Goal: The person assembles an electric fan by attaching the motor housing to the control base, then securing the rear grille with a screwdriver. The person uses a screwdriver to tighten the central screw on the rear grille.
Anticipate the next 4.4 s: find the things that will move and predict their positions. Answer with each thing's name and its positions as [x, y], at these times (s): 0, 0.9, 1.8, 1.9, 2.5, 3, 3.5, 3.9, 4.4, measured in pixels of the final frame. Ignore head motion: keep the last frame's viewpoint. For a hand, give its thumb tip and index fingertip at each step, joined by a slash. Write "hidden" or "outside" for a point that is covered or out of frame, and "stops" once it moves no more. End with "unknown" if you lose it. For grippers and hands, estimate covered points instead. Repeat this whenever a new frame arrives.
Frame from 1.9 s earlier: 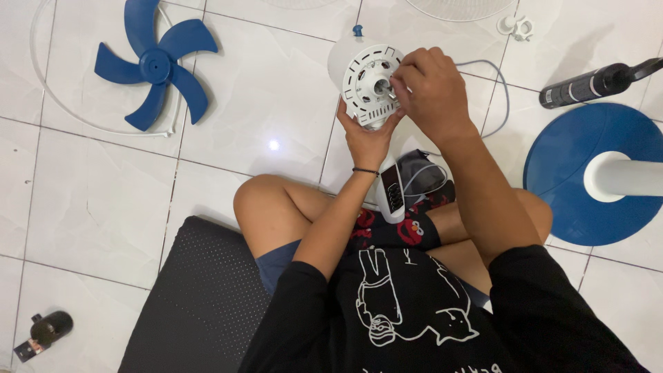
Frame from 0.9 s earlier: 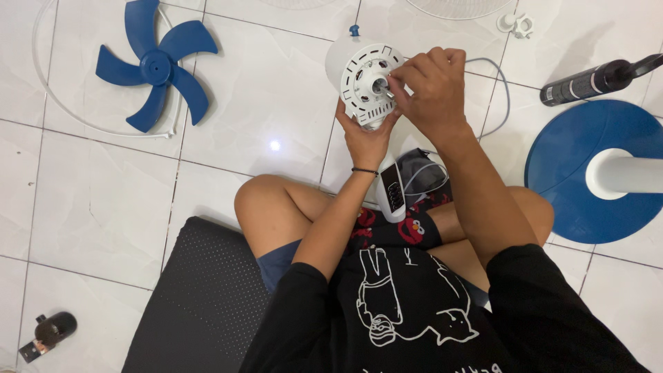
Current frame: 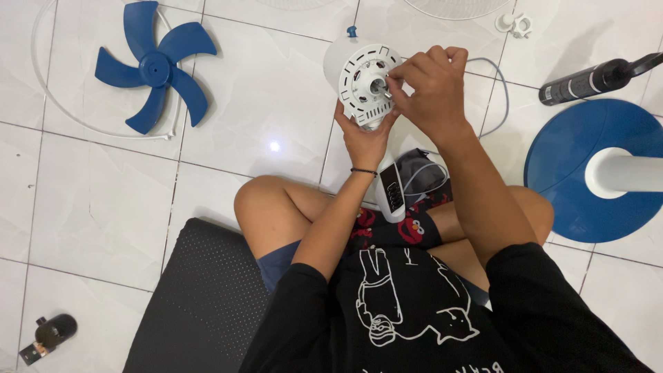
green and gray screwdriver: hidden hidden hidden hidden hidden hidden [466, 135] [494, 102] [457, 88]
right hand: [392, 78]/[396, 79] [392, 77]/[397, 75] [388, 74]/[396, 75] [388, 76]/[393, 76] [389, 77]/[392, 76] [396, 81]/[399, 76] [456, 140]/[475, 126] [490, 104]/[533, 77] [461, 97]/[503, 85]

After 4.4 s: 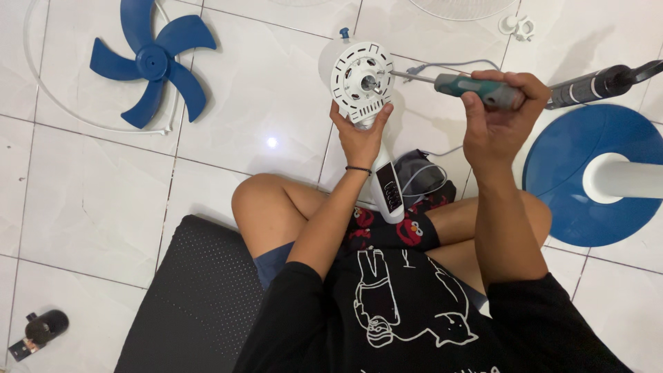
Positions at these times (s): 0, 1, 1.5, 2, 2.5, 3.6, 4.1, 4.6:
green and gray screwdriver: [460, 86] [442, 91] [443, 85] [411, 98] [411, 97] [420, 90] [424, 83] [430, 86]
left hand: [389, 108]/[336, 98] [389, 108]/[337, 98] [388, 107]/[336, 98] [386, 107]/[335, 98] [379, 108]/[332, 98] stops
right hand: [463, 95]/[506, 84] [440, 102]/[478, 87] [439, 93]/[481, 76] [410, 121]/[428, 111] [405, 117]/[425, 95] [436, 111]/[434, 92] [431, 100]/[435, 82] [428, 104]/[446, 76]

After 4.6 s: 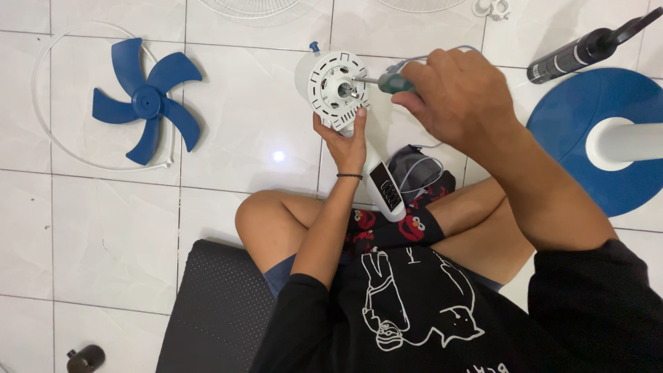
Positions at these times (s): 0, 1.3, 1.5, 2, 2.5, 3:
right hand: [396, 100]/[406, 72] [400, 104]/[415, 79] [421, 100]/[415, 82] [431, 101]/[415, 77] [408, 104]/[421, 82] [415, 101]/[443, 90]

